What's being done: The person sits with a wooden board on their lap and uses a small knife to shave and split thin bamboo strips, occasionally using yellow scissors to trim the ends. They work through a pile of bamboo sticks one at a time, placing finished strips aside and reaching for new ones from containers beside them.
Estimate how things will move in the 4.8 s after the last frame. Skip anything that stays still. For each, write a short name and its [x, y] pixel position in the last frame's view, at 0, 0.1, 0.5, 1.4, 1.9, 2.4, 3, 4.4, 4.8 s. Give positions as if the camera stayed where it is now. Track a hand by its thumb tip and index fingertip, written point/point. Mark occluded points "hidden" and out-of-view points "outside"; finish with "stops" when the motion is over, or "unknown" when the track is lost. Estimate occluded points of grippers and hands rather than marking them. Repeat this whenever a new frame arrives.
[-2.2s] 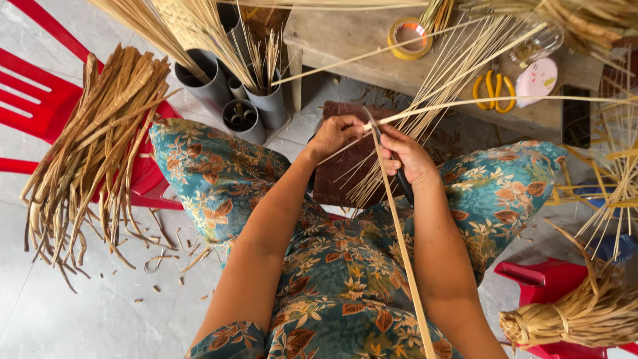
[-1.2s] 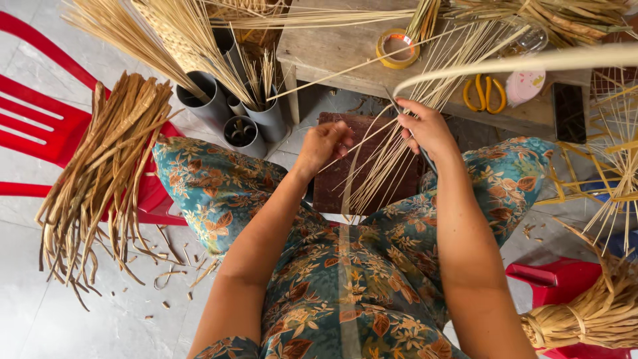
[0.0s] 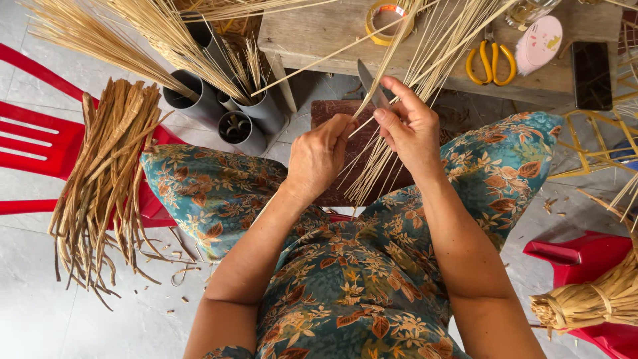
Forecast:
small black-handled knife: [389, 112] [402, 101] [404, 98] [409, 122] [388, 128] [488, 60] [450, 36] [410, 85] [395, 108]
long pale bamboo strip: [365, 104] [364, 121] [351, 137] [331, 136] [344, 136] [318, 143] [318, 136] [196, 140] [322, 144]
long pale bamboo strip: hidden hidden hidden hidden [355, 132] [408, 116] [431, 49] stops
left hand: [352, 130]/[352, 125] [351, 136]/[352, 132] [344, 150]/[343, 149] [332, 140]/[338, 138] [347, 135]/[351, 138] [327, 135]/[331, 130] [326, 128]/[331, 125] [264, 128]/[270, 123] [342, 144]/[334, 123]
right hand: [383, 108]/[391, 76] [387, 103]/[393, 72] [396, 92]/[400, 67] [396, 102]/[383, 94] [366, 115]/[366, 118] [475, 18]/[477, 25] [431, 19]/[423, 29] [375, 95]/[372, 94] [359, 113]/[360, 115]

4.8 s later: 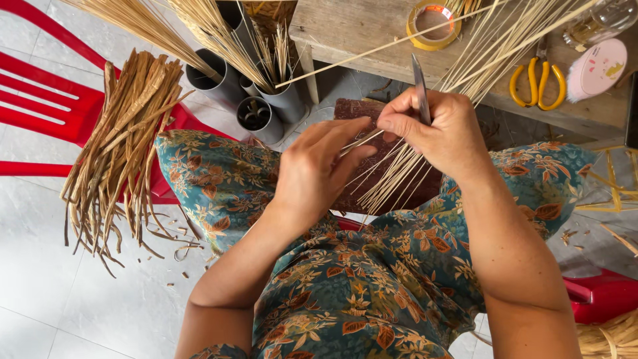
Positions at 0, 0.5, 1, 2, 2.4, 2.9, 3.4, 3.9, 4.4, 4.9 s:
small black-handled knife: [427, 120] [411, 144] [402, 167] [403, 169] [403, 169] [398, 169] [395, 175] [404, 164] [403, 165] [387, 170]
long pale bamboo strip: [344, 148] [329, 197] [344, 197] [324, 208] [313, 214] [330, 191] [315, 206] [325, 181] [333, 172] [323, 164]
left hand: [366, 152]/[362, 129] [368, 125]/[371, 111] [377, 132]/[377, 116] [378, 126]/[375, 114] [379, 128]/[374, 116] [371, 124]/[365, 116] [364, 113]/[360, 106] [366, 100]/[355, 78] [364, 111]/[357, 111] [364, 87]/[354, 83]
right hand: [387, 119]/[388, 122] [434, 121]/[398, 86] [413, 141]/[389, 108] [412, 147]/[389, 115] [411, 144]/[390, 117] [404, 144]/[384, 118] [394, 143]/[371, 116] [409, 127]/[383, 103] [404, 126]/[378, 100] [383, 133]/[358, 108]

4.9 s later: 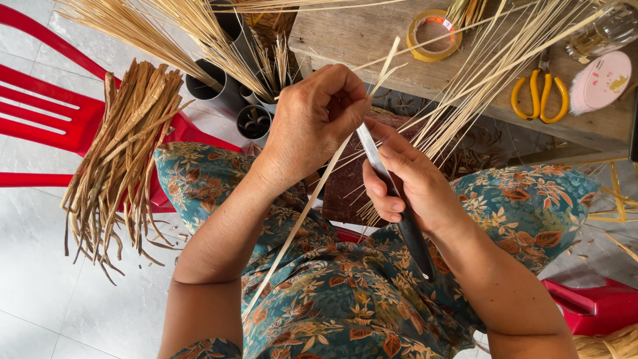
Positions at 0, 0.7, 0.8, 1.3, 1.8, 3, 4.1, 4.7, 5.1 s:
small black-handled knife: [389, 185] [390, 185] [382, 190] [392, 187] [383, 193] [460, 151] [573, 150] [559, 149] [557, 148]
long pale bamboo strip: [324, 179] [332, 166] [335, 157] [347, 146] [354, 110] [306, 74] hidden hidden hidden
long pale bamboo strip: [485, 81] [485, 81] [485, 81] [485, 81] [485, 81] [485, 81] [485, 81] [503, 68] [498, 62]
left hand: [365, 102]/[356, 98] [384, 90]/[377, 86] [389, 70]/[378, 69] [373, 96]/[372, 72] [363, 9]/[366, 10] [283, 7]/[288, 23] [414, 131]/[408, 126] [408, 120]/[404, 122] [410, 122]/[403, 120]
right hand: [385, 149]/[359, 121] [381, 153]/[353, 125] [373, 159]/[344, 134] [381, 146]/[354, 125] [365, 155]/[341, 145] [477, 112]/[462, 97] [625, 130]/[600, 104] [615, 122]/[589, 98] [613, 119]/[587, 96]

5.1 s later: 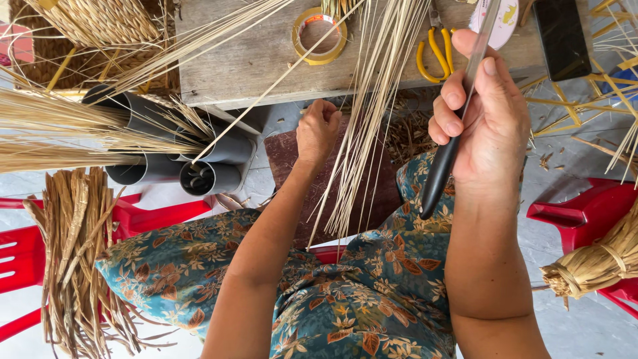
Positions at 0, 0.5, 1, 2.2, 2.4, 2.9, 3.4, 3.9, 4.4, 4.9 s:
small black-handled knife: [460, 108] [455, 109] [426, 97] [364, 145] [373, 137] [346, 169] [336, 218] [339, 222] stops
long pale bamboo strip: [357, 55] [350, 54] [372, 120] [57, 283] [105, 306] outside [221, 317] [230, 300] [221, 312] [231, 298]
left hand: [339, 114]/[332, 114] [330, 114]/[330, 110] [332, 175]/[339, 167] [180, 215]/[174, 209] [216, 231]/[224, 229] [300, 202]/[292, 184] [300, 189]/[296, 169] stops
right hand: [495, 64]/[467, 46] [491, 62]/[458, 44] [392, 77]/[390, 67] [337, 132]/[316, 122] [335, 140]/[330, 138] [308, 177]/[309, 171] [330, 192]/[301, 152] [335, 192]/[307, 160] stops

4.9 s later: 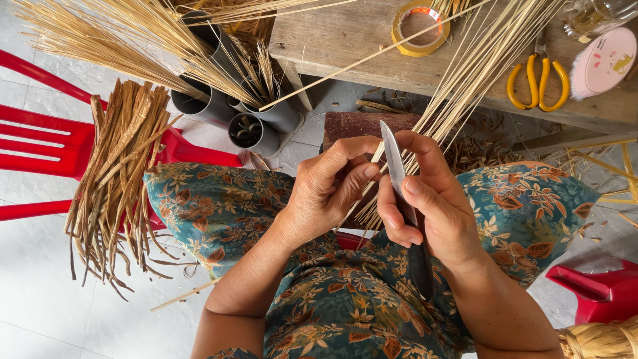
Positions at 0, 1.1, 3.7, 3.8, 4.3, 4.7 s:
small black-handled knife: [406, 209] [419, 195] [414, 158] [428, 139] [447, 137] [620, 155]
long pale bamboo strip: [337, 225] [313, 225] hidden hidden [424, 106] [588, 134]
thin bamboo sliver: hidden hidden hidden hidden [396, 79] [380, 83]
left hand: [376, 170]/[377, 144] [367, 166]/[368, 154] unknown
right hand: [413, 178]/[392, 139] [421, 155]/[400, 121] [401, 113]/[388, 115] [413, 106]/[398, 105] [425, 110]/[423, 120] outside/[619, 120]

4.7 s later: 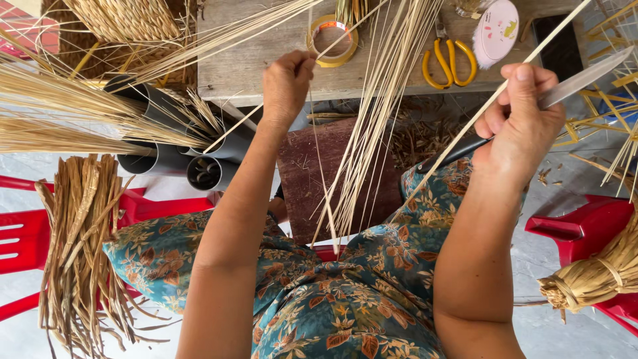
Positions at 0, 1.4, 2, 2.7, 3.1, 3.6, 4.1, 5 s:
small black-handled knife: [523, 110] hidden [342, 351] [349, 350] [351, 349] [346, 336] [334, 323] [333, 294]
long pale bamboo strip: [493, 98] [206, 232] [292, 290] [300, 296] [302, 299] [298, 292] [259, 320] [256, 267]
left hand: [313, 59]/[316, 55] [202, 135]/[189, 109] [312, 285]/[306, 275] [317, 287]/[309, 285] [316, 283]/[313, 286] [314, 287]/[302, 284] [281, 308]/[252, 308] [258, 247]/[247, 244]
right hand: [525, 66]/[513, 80] [303, 173]/[291, 154] [357, 347]/[335, 257] [364, 341]/[346, 266] [362, 335]/[347, 270] [355, 316]/[335, 255] [335, 301]/[317, 253] [323, 270]/[296, 212]

